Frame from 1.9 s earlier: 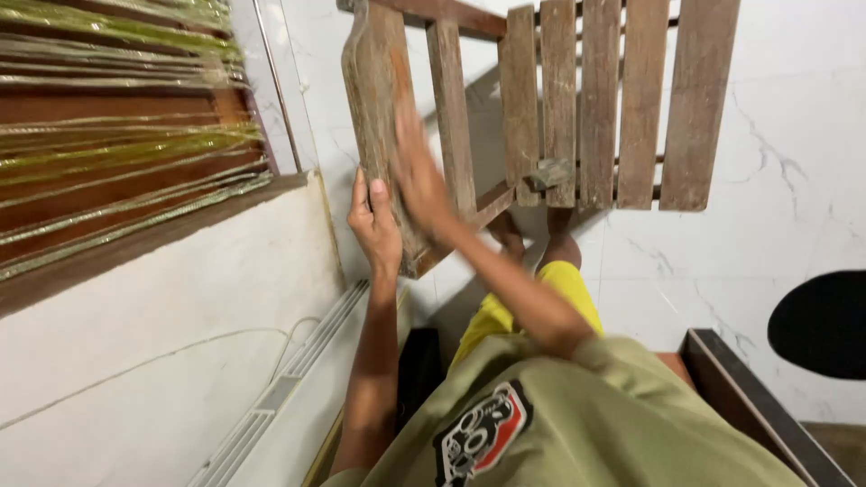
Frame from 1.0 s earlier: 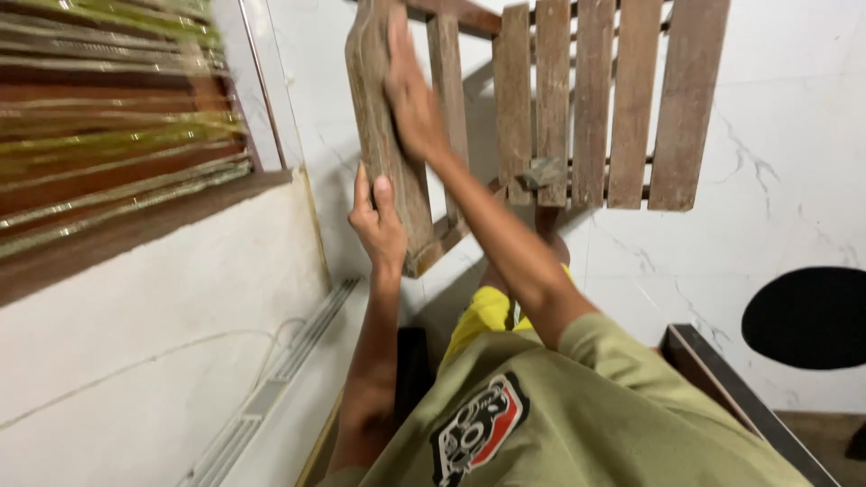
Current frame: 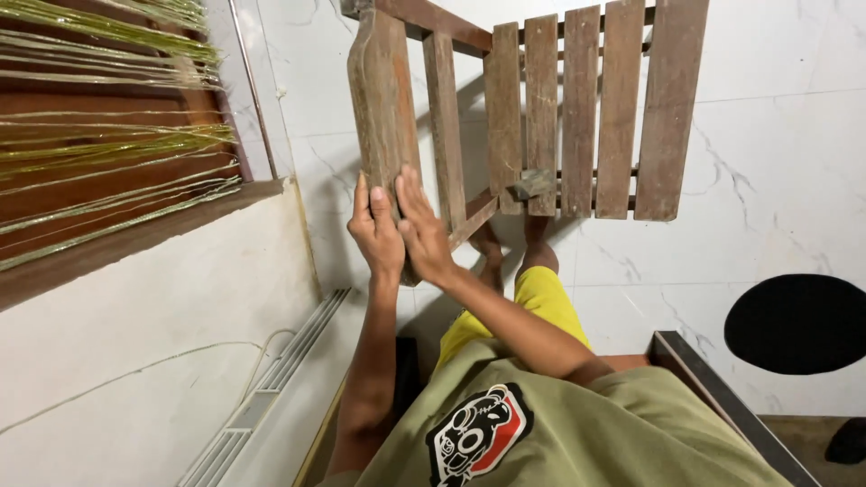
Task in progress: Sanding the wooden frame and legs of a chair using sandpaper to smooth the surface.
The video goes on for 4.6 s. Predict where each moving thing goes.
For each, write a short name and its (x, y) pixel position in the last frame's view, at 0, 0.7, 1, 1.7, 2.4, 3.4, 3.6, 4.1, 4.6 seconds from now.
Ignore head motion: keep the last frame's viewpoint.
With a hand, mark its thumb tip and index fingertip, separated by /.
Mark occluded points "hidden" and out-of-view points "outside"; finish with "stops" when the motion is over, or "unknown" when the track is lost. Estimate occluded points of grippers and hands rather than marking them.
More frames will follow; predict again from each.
left hand: (372, 190)/(359, 168) (360, 196)/(353, 170) (359, 196)/(359, 171) (357, 202)/(362, 177) (355, 198)/(358, 172) (361, 195)/(361, 169) (360, 190)/(349, 166) (365, 193)/(357, 168) (372, 191)/(356, 171)
right hand: (389, 166)/(387, 121) (386, 100)/(383, 49) (390, 171)/(384, 120) (377, 166)/(373, 119) (379, 151)/(376, 104) (385, 152)/(381, 108) (371, 110)/(377, 62) (368, 137)/(377, 84) (397, 84)/(388, 47)

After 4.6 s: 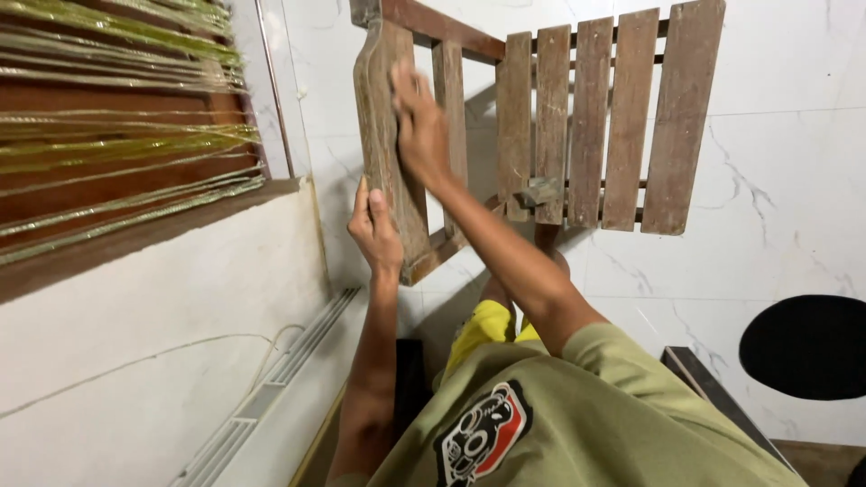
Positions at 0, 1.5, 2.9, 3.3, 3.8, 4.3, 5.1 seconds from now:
wooden slatted chair: (514, 133) (525, 139) (514, 135) (507, 136) (507, 142) (512, 142) (507, 151)
right hand: (404, 96)/(395, 61) (397, 121)/(397, 82) (411, 122)/(412, 104) (404, 88)/(406, 60) (411, 119)/(411, 93) (412, 89)/(415, 57) (406, 270)/(407, 237)

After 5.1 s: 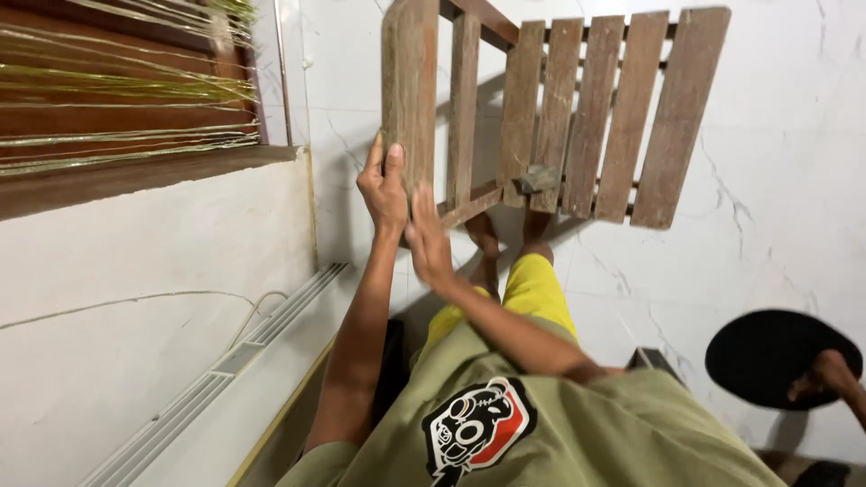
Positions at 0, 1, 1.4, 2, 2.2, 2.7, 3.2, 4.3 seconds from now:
wooden slatted chair: (520, 116) (539, 135) (542, 156) (570, 166) (575, 169) (592, 177) (607, 174) (704, 90)
folded piece of sandpaper: hidden hidden hidden (514, 233) (520, 231) (552, 230) (570, 230) (665, 107)
left hand: (393, 149)/(379, 131) (426, 139)/(408, 116) (467, 149)/(444, 117) (516, 156)/(492, 117) (526, 156)/(501, 116) (566, 167)/(538, 121) (582, 160)/(559, 116) (622, 75)/(598, 38)
right hand: (409, 226)/(413, 192) (432, 229)/(439, 196) (457, 235)/(472, 199) (496, 244)/(515, 205) (508, 242)/(525, 205) (541, 246)/(557, 210) (559, 244)/(574, 207) (679, 123)/(679, 97)

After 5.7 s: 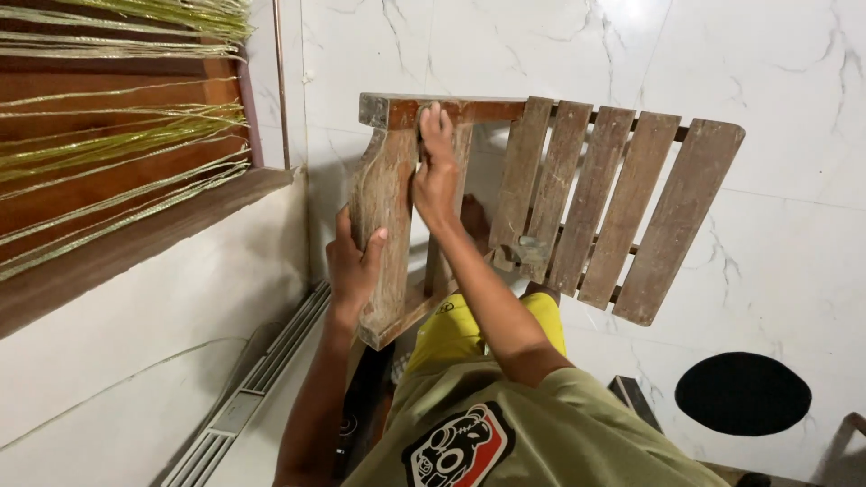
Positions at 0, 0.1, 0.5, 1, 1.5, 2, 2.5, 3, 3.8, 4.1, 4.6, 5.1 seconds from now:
wooden slatted chair: (517, 196) (516, 194) (511, 197) (510, 203) (518, 204) (512, 210) (513, 214) (504, 215) (512, 211) (517, 211) (521, 211) (512, 208)
folded piece of sandpaper: (429, 119) (455, 115) (446, 116) (411, 115) (431, 116) (407, 116) (434, 108) (409, 104) (437, 105) (414, 105) (445, 104) (428, 104)
left hand: (379, 225)/(351, 200) (380, 226)/(355, 200) (376, 224)/(350, 201) (375, 227)/(348, 203) (380, 226)/(347, 200) (376, 233)/(350, 207) (378, 234)/(353, 210) (378, 236)/(351, 207) (378, 237)/(356, 212) (382, 243)/(357, 214) (379, 238)/(364, 214) (377, 238)/(350, 211)
right hand: (426, 144)/(425, 108) (455, 138)/(456, 100) (441, 141)/(443, 105) (400, 142)/(398, 117) (428, 137)/(413, 112) (404, 131)/(399, 121) (424, 124)/(428, 112) (406, 117)/(406, 115) (432, 113)/(437, 108) (412, 123)/(418, 117) (442, 115)/(445, 112) (423, 119)/(426, 124)

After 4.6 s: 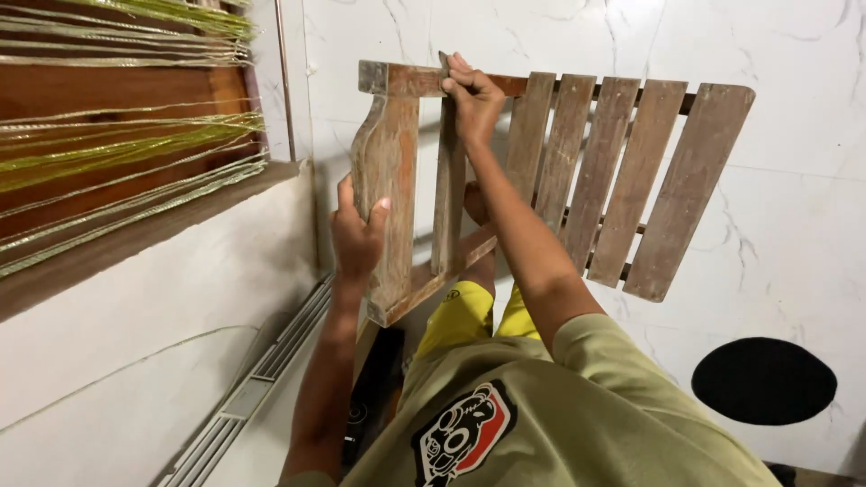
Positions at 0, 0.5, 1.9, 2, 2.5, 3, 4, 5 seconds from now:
wooden slatted chair: (525, 169) (516, 166) (513, 167) (514, 165) (538, 152) (538, 141) (541, 147) (523, 142)
folded piece of sandpaper: (447, 66) (430, 68) (467, 75) (491, 86) (513, 81) (505, 74) (513, 83) (505, 83)
left hand: (383, 200)/(367, 177) (380, 199)/(353, 176) (383, 198)/(362, 176) (384, 195)/(363, 172) (372, 186)/(353, 161) (377, 182)/(350, 163) (372, 179)/(354, 156) (382, 182)/(358, 164)
right hand: (444, 77)/(447, 75) (425, 84)/(429, 88) (459, 99)/(469, 72) (479, 104)/(489, 89) (512, 72)/(507, 85) (510, 74)/(492, 98) (501, 86)/(505, 80) (505, 77)/(504, 82)

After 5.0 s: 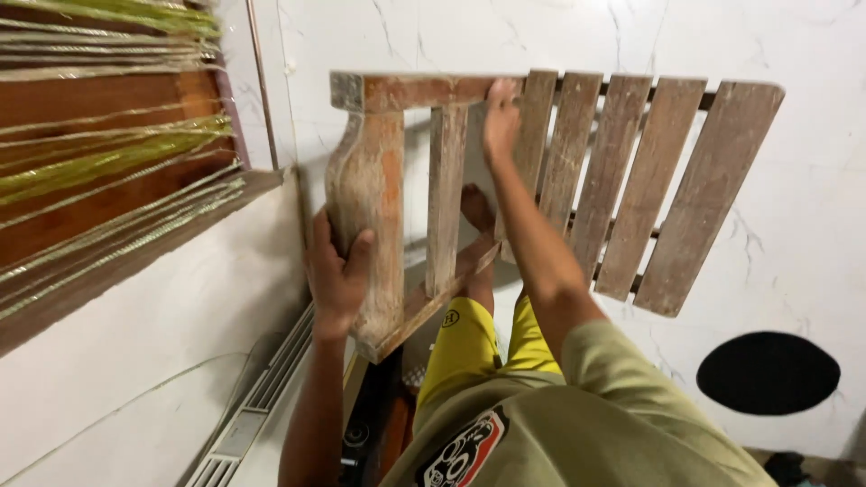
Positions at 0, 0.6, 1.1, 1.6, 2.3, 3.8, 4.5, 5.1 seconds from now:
wooden slatted chair: (530, 176) (528, 167) (533, 171) (538, 174) (533, 201) (529, 220) (551, 210) (517, 227)
folded piece of sandpaper: (501, 91) (502, 80) (514, 92) (509, 78) (465, 88) (456, 87) (465, 89) (397, 104)
left hand: (368, 231)/(340, 207) (370, 233)/(340, 206) (372, 237)/(339, 205) (373, 235)/(337, 209) (377, 249)/(357, 226) (381, 256)/(347, 224) (385, 257)/(366, 228) (382, 255)/(344, 222)
right hand: (502, 85)/(499, 87) (510, 76)/(486, 110) (517, 86)/(503, 115) (508, 74)/(485, 92) (467, 108)/(462, 85) (455, 98)/(456, 79) (462, 110)/(465, 88) (394, 133)/(391, 104)

